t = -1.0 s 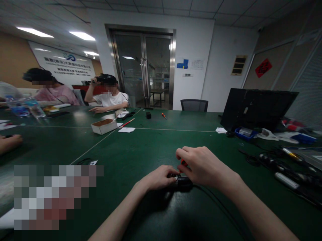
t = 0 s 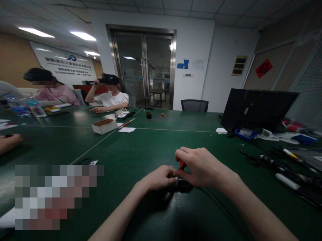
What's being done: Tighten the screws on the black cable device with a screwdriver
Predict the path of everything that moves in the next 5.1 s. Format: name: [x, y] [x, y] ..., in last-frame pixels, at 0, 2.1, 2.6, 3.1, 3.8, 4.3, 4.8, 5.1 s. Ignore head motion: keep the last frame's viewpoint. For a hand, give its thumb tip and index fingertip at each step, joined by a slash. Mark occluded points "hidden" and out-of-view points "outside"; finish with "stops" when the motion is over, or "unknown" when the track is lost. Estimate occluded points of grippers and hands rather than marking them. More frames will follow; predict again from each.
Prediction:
right hand: [176, 170]/[180, 166] [180, 165]/[178, 162] [180, 170]/[179, 166] [177, 169]/[180, 165] [177, 165]/[182, 162] [178, 164]/[179, 162] [181, 169]/[178, 164] [175, 169]/[183, 166]

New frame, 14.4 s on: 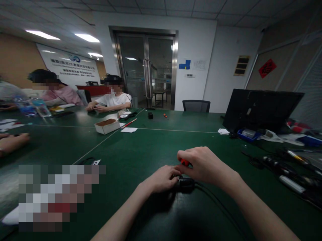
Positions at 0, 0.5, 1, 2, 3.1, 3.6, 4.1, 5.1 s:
right hand: [177, 166]/[183, 165] [177, 167]/[182, 163] [180, 168]/[182, 162] [181, 167]/[180, 161] [182, 164]/[180, 160] [171, 166]/[174, 165] [171, 171]/[174, 166] [177, 169]/[177, 162]

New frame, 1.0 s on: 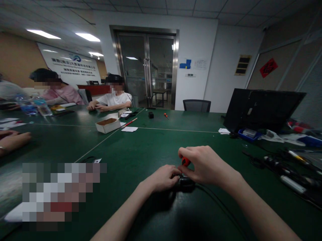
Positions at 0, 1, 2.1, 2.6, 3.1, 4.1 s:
right hand: [180, 168]/[183, 162] [181, 166]/[181, 161] [182, 164]/[181, 160] [172, 166]/[175, 164] [172, 171]/[175, 166] [178, 169]/[178, 162]

